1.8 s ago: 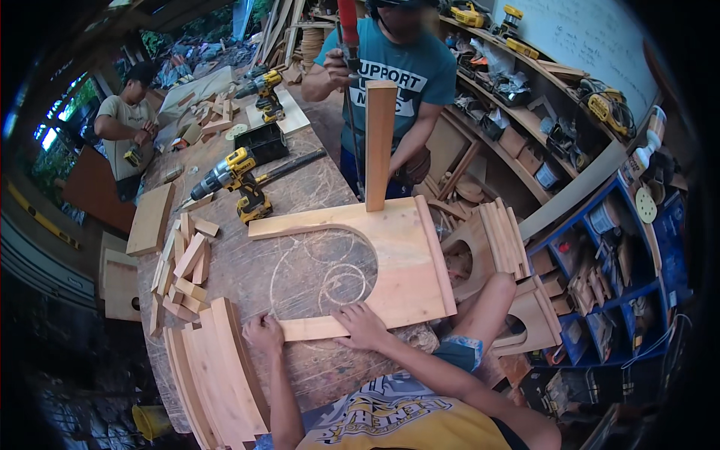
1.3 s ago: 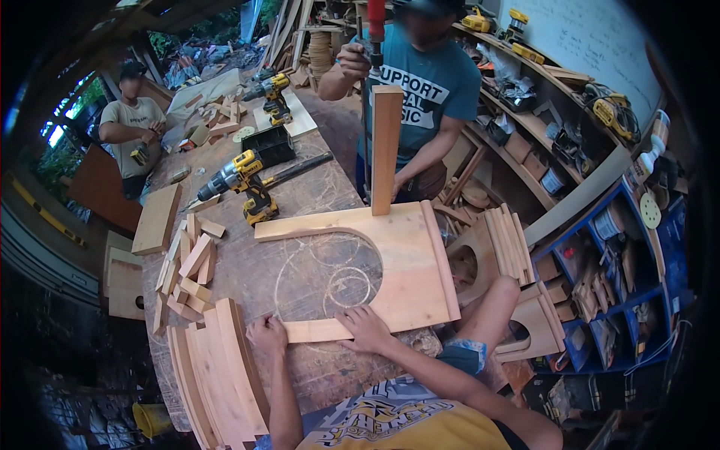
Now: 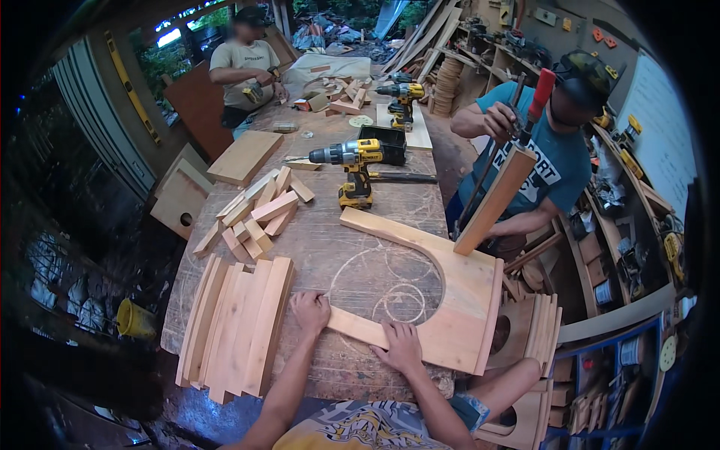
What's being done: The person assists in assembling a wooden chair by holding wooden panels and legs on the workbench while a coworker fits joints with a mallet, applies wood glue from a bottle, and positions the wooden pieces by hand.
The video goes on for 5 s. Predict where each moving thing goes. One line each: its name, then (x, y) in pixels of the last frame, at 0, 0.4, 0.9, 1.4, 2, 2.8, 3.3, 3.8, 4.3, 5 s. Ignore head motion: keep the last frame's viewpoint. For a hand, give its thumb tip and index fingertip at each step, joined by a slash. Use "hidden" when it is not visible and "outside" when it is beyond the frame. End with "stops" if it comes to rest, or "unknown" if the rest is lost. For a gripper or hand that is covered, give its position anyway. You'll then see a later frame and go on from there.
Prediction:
wooden chair panel with U-shaped cutout: (458, 298) (458, 298) (458, 294) (458, 296) (454, 306) (460, 283) stops

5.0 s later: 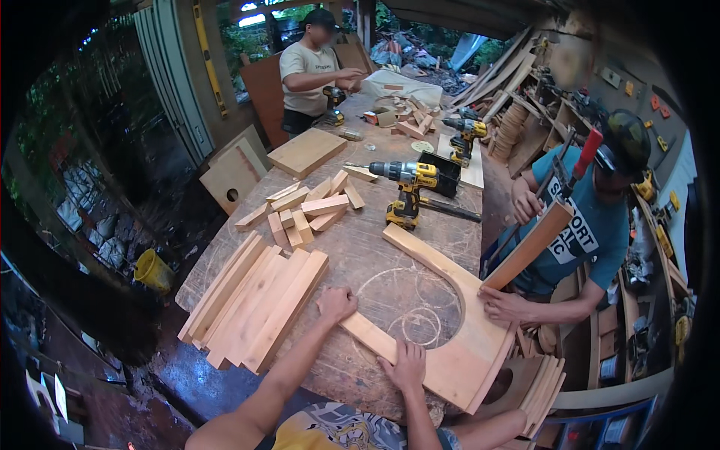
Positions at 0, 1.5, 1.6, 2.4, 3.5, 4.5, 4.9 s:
wooden chair panel with U-shaped cutout: (476, 323) (475, 327) (475, 326) (469, 336) (465, 336) (466, 344) (467, 347)
right hand: (380, 357)/(399, 335) (380, 357)/(400, 338) (380, 356)/(400, 338) (377, 355)/(398, 338) (452, 340)/(461, 345) (435, 351)/(463, 342) (472, 352)/(492, 344)

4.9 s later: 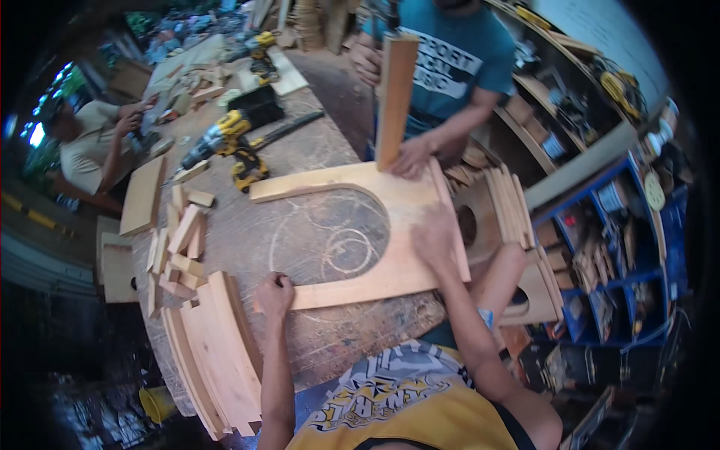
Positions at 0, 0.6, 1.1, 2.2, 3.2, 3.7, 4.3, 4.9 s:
wooden chair panel with U-shaped cutout: (404, 228) (401, 223) (401, 208) (399, 201) (398, 201) (403, 219) (405, 220) (397, 201)
right hand: (413, 228)/(424, 206) (440, 228)/(435, 229) (437, 217)/(436, 215) (444, 204)/(448, 218) (447, 206)/(452, 219) (437, 206)/(445, 219) (436, 210)/(450, 220) (434, 206)/(449, 213)

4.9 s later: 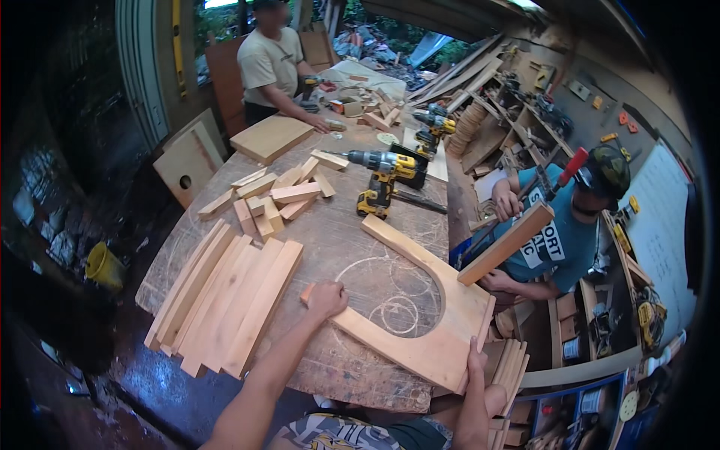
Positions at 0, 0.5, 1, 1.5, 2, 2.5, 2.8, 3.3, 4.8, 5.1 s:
wooden chair panel with U-shaped cutout: (457, 310) (451, 320) (446, 324) (456, 315) (459, 310) (461, 310) (458, 312) (459, 312) (451, 320) (449, 320)
right hand: (472, 334)/(474, 348) (472, 335)/(473, 350) (466, 330)/(466, 343) (481, 323)/(480, 336) (482, 323)/(481, 337) (481, 326)/(478, 341) stops

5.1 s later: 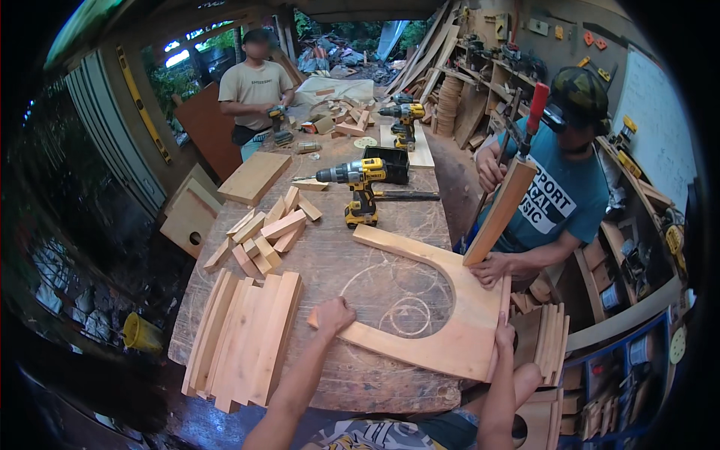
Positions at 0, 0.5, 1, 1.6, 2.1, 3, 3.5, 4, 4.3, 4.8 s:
right hand: (504, 308)/(502, 324) (503, 309)/(501, 324) (503, 310)/(502, 324) (504, 310)/(501, 323) (503, 310)/(502, 322) (504, 313)/(502, 325) (500, 314)/(497, 327) (491, 317)/(495, 327) (489, 316)/(494, 326) (497, 315)/(498, 323)

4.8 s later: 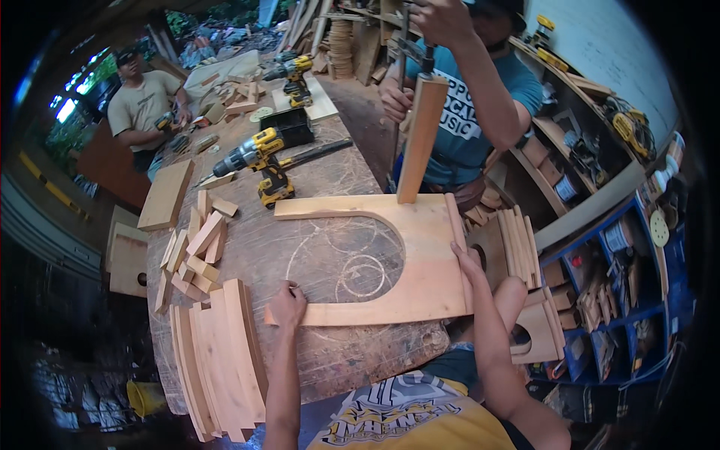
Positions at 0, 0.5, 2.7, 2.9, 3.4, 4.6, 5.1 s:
wooden chair panel with U-shaped cutout: (419, 256) (424, 253) (421, 254) (413, 265) (413, 249) (412, 232) (412, 234)
right hand: (449, 241)/(454, 248) (449, 242)/(454, 249) (463, 227)/(472, 217) (595, 94)/(628, 78) (525, 114)/(528, 102) unknown

